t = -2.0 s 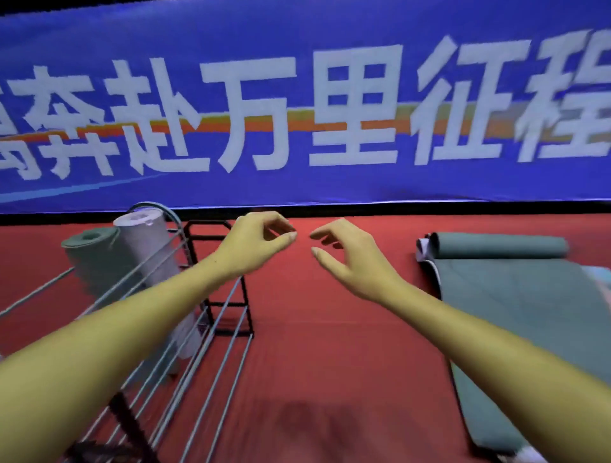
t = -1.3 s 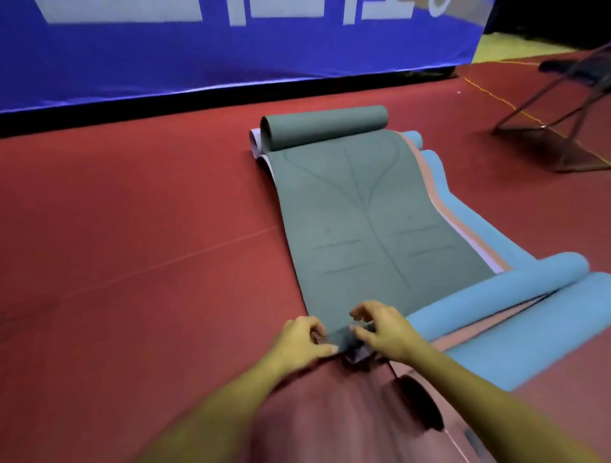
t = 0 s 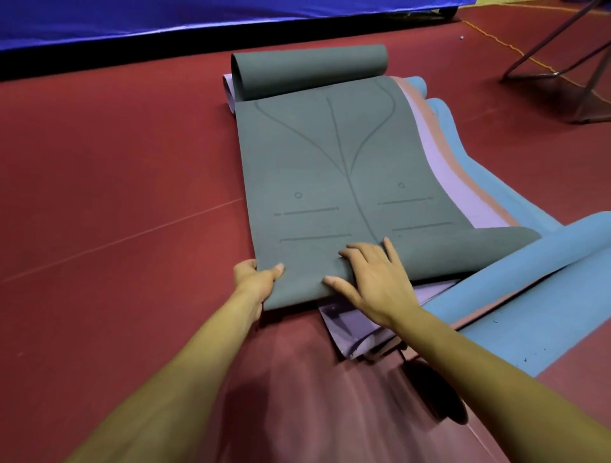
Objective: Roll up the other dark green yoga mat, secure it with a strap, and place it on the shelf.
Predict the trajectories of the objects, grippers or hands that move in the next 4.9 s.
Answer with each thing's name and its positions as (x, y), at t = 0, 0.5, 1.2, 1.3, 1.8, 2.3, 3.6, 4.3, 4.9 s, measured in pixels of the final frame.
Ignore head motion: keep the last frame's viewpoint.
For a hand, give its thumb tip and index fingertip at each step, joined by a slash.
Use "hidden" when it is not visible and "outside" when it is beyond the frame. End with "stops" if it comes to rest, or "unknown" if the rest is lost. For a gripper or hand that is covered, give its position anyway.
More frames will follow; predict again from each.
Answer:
dark green yoga mat: (346, 181) (285, 201) (276, 198) (269, 196) (156, 255) (130, 295) outside (101, 363) (115, 358)
left hand: (285, 268)/(274, 263) (150, 326)/(141, 317) (178, 272)/(169, 272) (164, 265)/(157, 262) outside (1, 427)/outside outside outside outside
right hand: (329, 275)/(344, 255) (348, 272)/(372, 256) (365, 261)/(396, 240) (357, 261)/(389, 243) (253, 295)/(280, 277) (255, 328)/(283, 302) (70, 450)/(124, 373) outside outside

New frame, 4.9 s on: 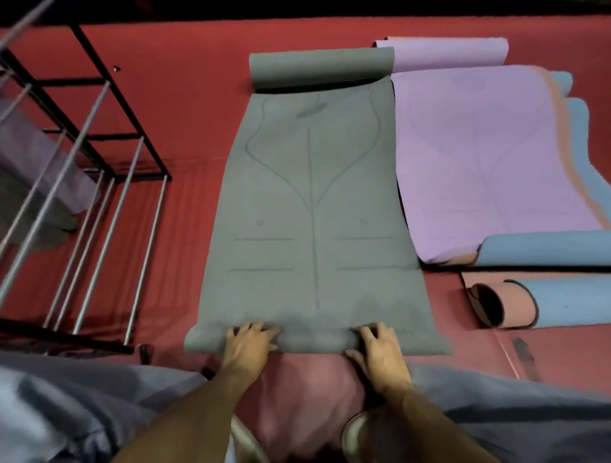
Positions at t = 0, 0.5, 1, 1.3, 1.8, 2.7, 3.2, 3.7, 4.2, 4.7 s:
left hand: (276, 344)/(279, 325) (274, 344)/(268, 334) (274, 341)/(272, 338) (277, 341)/(272, 346) (279, 335)/(266, 337) (275, 363)/(271, 341) (276, 332)/(272, 318) (273, 356)/(266, 331) (274, 328)/(266, 317) (269, 337)/(262, 316)
right hand: (349, 351)/(355, 334) (355, 342)/(360, 339) (355, 345)/(363, 341) (355, 336)/(362, 343) (347, 328)/(357, 337) (344, 331)/(354, 332) (342, 339)/(355, 328) (344, 329)/(356, 318) (351, 333)/(354, 313) (354, 320)/(360, 309)

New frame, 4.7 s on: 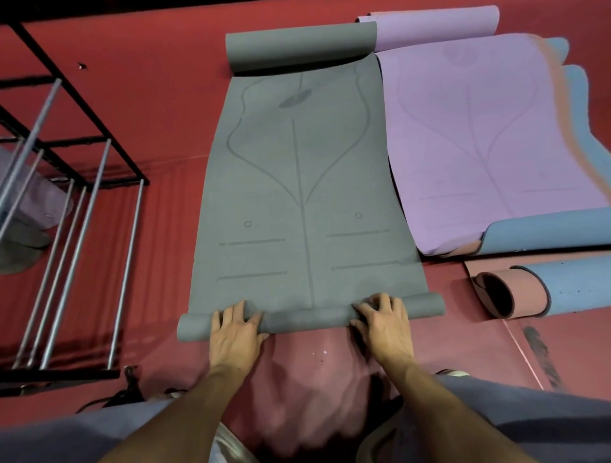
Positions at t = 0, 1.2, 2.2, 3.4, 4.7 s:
dark green yoga mat: (302, 189) (297, 202) (295, 198) (294, 193) (293, 184)
left hand: (264, 347)/(255, 325) (273, 341)/(263, 315) (275, 331)/(265, 313) (276, 325)/(261, 307) (257, 310)/(253, 284)
right hand: (353, 323)/(359, 310) (358, 325)/(358, 306) (357, 319)/(360, 300) (354, 310)/(367, 300) (357, 297)/(364, 279)

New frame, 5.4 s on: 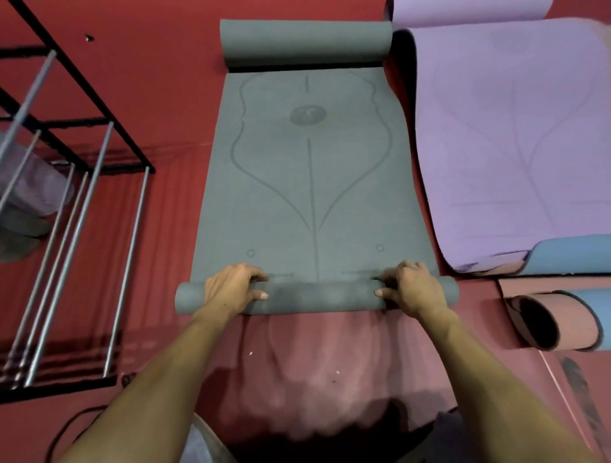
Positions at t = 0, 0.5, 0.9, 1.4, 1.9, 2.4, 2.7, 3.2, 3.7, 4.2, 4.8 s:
left hand: (268, 294)/(265, 275) (277, 306)/(269, 274) (272, 283)/(263, 266) (271, 277)/(253, 262) (256, 283)/(253, 263) (256, 301)/(254, 269) (256, 293)/(248, 268) (255, 273)/(250, 256) (270, 284)/(256, 255) (260, 287)/(257, 255) (263, 296)/(257, 260)
right hand: (376, 290)/(381, 276) (378, 301)/(382, 274) (378, 285)/(385, 268) (380, 288)/(392, 265) (383, 282)/(386, 255) (388, 297)/(396, 271) (385, 285)/(391, 263) (378, 286)/(392, 263) (379, 271)/(387, 251) (378, 287)/(385, 257) (381, 288)/(388, 260)

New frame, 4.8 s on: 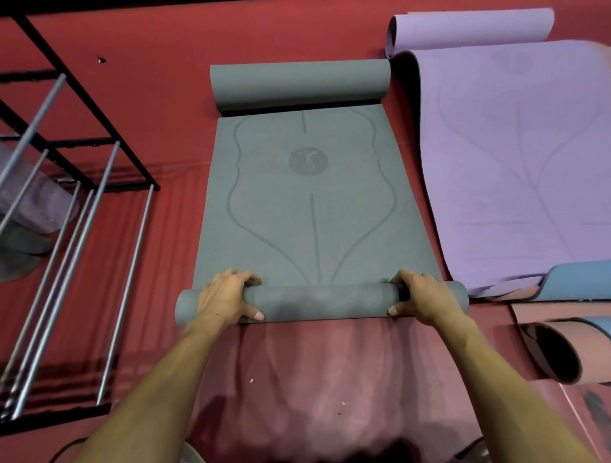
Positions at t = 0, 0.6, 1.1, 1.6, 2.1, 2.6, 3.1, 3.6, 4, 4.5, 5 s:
left hand: (264, 320)/(259, 282) (263, 295)/(258, 275) (274, 298)/(257, 269) (265, 309)/(260, 280) (265, 313)/(259, 281) (263, 295)/(264, 269) (259, 283)/(264, 266) (276, 287)/(265, 264) (277, 292)/(266, 263) (268, 316)/(264, 281) (290, 298)/(270, 274)
right hand: (388, 313)/(394, 283) (386, 293)/(395, 272) (379, 297)/(391, 270) (383, 305)/(388, 272) (385, 312)/(394, 278) (385, 296)/(392, 270) (375, 294)/(385, 270) (378, 284)/(387, 261) (376, 295)/(383, 259) (378, 310)/(375, 274) (378, 293)/(379, 263)

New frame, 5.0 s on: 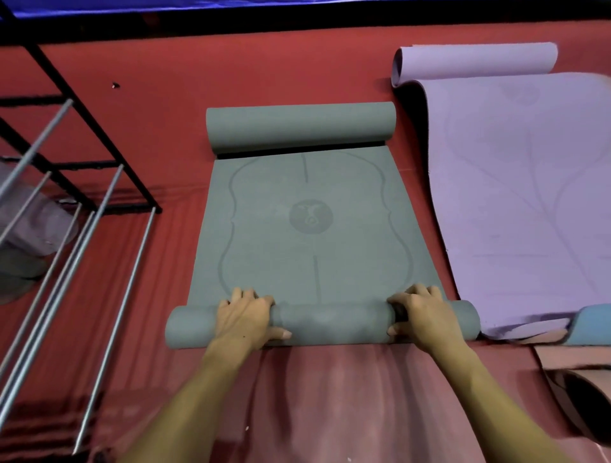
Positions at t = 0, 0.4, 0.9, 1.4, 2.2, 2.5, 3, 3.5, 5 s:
left hand: (292, 334)/(271, 307) (293, 330)/(269, 304) (293, 312)/(277, 292) (285, 339)/(275, 296) (283, 330)/(272, 301) (281, 317)/(274, 296) (289, 302)/(277, 287) (284, 330)/(276, 290) (281, 308)/(280, 279)
right hand: (387, 331)/(388, 297) (388, 327)/(390, 304) (389, 316)/(396, 296) (374, 338)/(387, 293) (377, 339)/(385, 301) (377, 326)/(384, 292) (379, 311)/(387, 290) (374, 330)/(381, 286) (367, 326)/(379, 288)

